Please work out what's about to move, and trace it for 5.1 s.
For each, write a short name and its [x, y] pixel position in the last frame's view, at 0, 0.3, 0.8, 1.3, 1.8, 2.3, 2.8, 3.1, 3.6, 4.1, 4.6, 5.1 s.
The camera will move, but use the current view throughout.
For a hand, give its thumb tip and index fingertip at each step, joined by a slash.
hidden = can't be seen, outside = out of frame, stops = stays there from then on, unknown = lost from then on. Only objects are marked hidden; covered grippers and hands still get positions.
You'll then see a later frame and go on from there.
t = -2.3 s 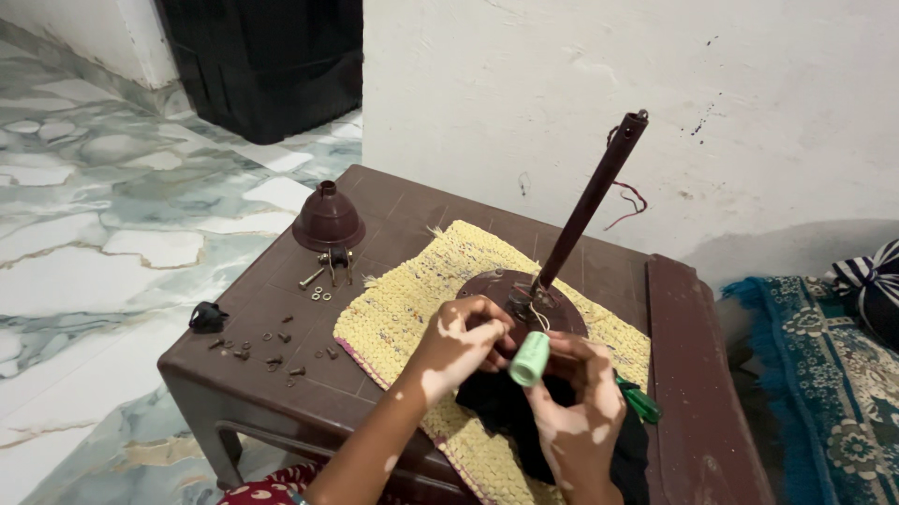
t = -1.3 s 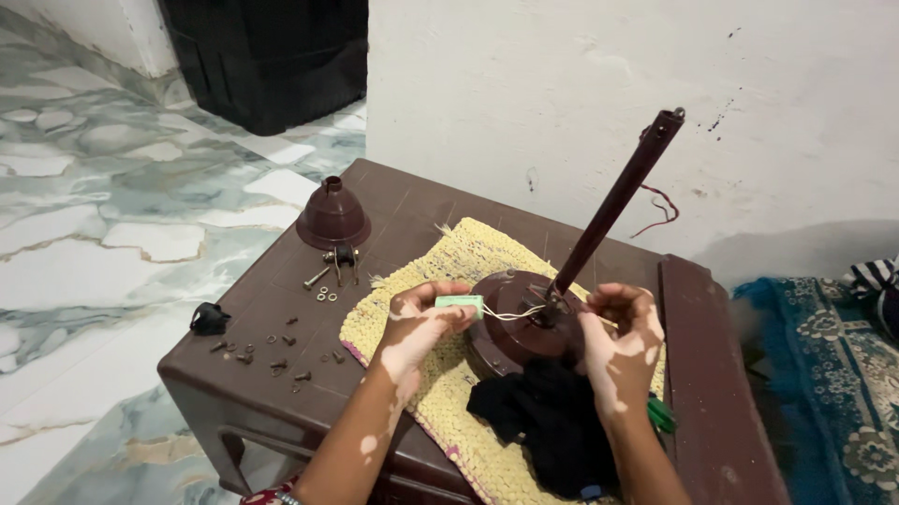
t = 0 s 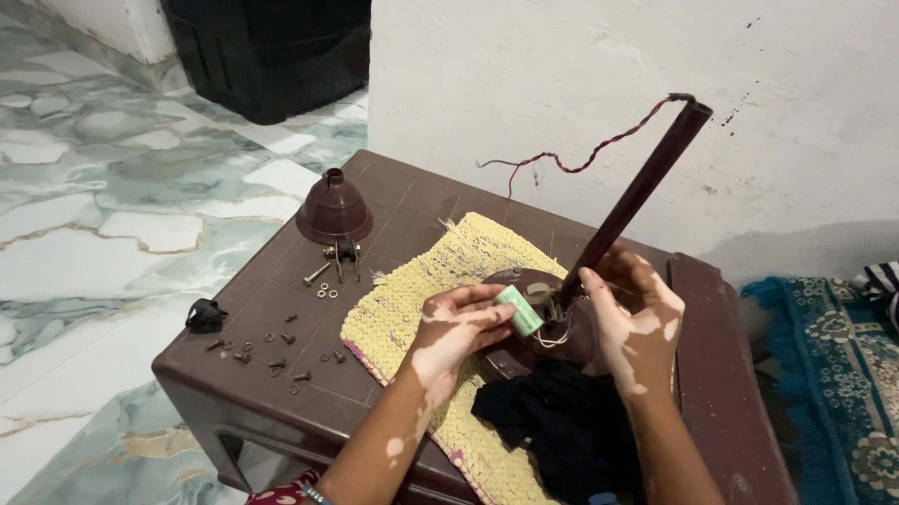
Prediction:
light green cylindrical capacitor: [518, 311] [532, 318] [560, 335] [568, 337] [585, 333] [571, 329] [572, 330] [572, 330] [568, 327] stops
left hand: [511, 309]/[508, 294] [519, 311]/[519, 301] [545, 347]/[534, 329] [554, 344]/[541, 328] [552, 346]/[541, 301] [548, 351]/[546, 310] [549, 354]/[546, 307] [548, 353]/[546, 308] [550, 354]/[547, 308] [549, 355]/[544, 308] [543, 325]/[545, 289] [540, 323]/[554, 304]
right hand: [586, 272]/[604, 249] [579, 265]/[603, 250] [586, 269]/[597, 250] [572, 361]/[586, 327] [588, 356]/[607, 330] [579, 353]/[595, 328] [579, 354]/[594, 328] [578, 352]/[596, 330] [581, 351]/[589, 323] [574, 348]/[588, 319] [572, 349]/[592, 323] [581, 344]/[595, 321]

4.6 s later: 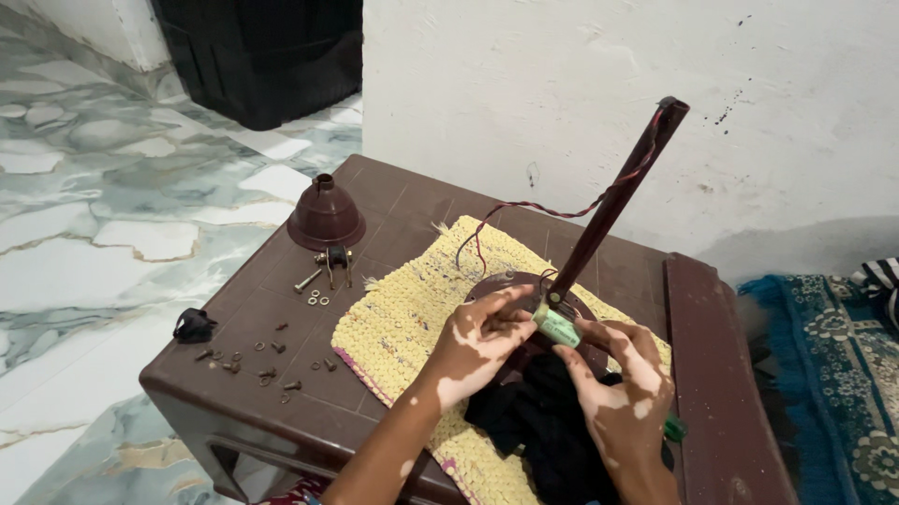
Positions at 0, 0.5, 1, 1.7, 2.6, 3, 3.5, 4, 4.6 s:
left hand: [532, 327]/[535, 291] [529, 326]/[544, 306] [532, 326]/[544, 306] [533, 325]/[543, 308] [531, 328]/[544, 308] [532, 319]/[531, 295] [530, 325]/[514, 310] [535, 330]/[517, 307] [534, 346]/[516, 325]
right hand: [562, 352]/[582, 324] [571, 346]/[585, 323] [569, 344]/[582, 322] [562, 346]/[581, 312] [553, 340]/[571, 309] [561, 344]/[593, 305] [560, 351]/[584, 311] [547, 350]/[581, 306] [560, 351]/[579, 321]

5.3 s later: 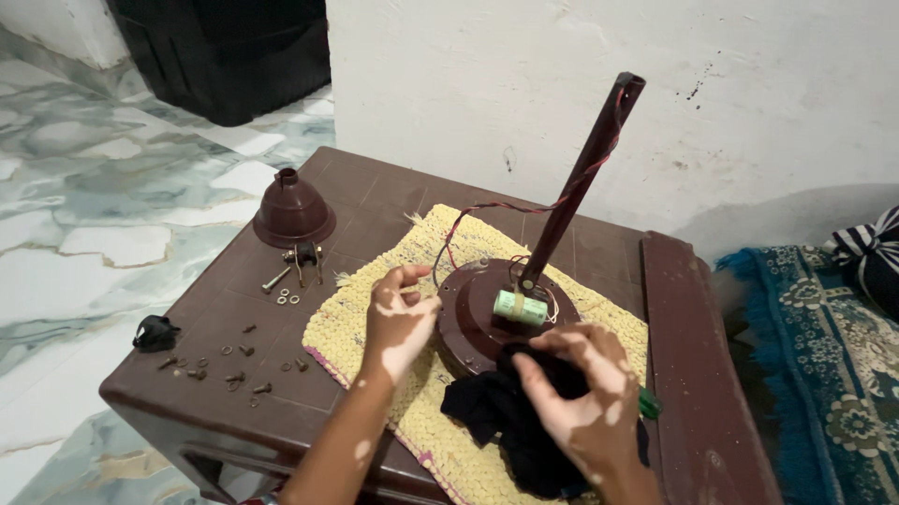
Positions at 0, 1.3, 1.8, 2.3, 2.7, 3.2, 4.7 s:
light green cylindrical capacitor: [520, 309] [520, 309] [535, 304] [543, 307] [544, 304] [546, 305] [547, 314]
black cloth: [523, 418] [524, 418] [532, 430] [526, 439] [495, 432] [485, 430] [528, 462]
left hand: [439, 305]/[432, 280] [454, 340]/[429, 287] [452, 312]/[445, 298] [445, 332]/[436, 348] [441, 339]/[444, 341] [453, 325]/[449, 332] [502, 286]/[473, 265]
right hand: [520, 357]/[539, 343] [510, 405]/[503, 355] [553, 381]/[548, 354] [544, 377]/[536, 350] [490, 360]/[488, 324] [493, 407]/[481, 359] [533, 412]/[524, 386]

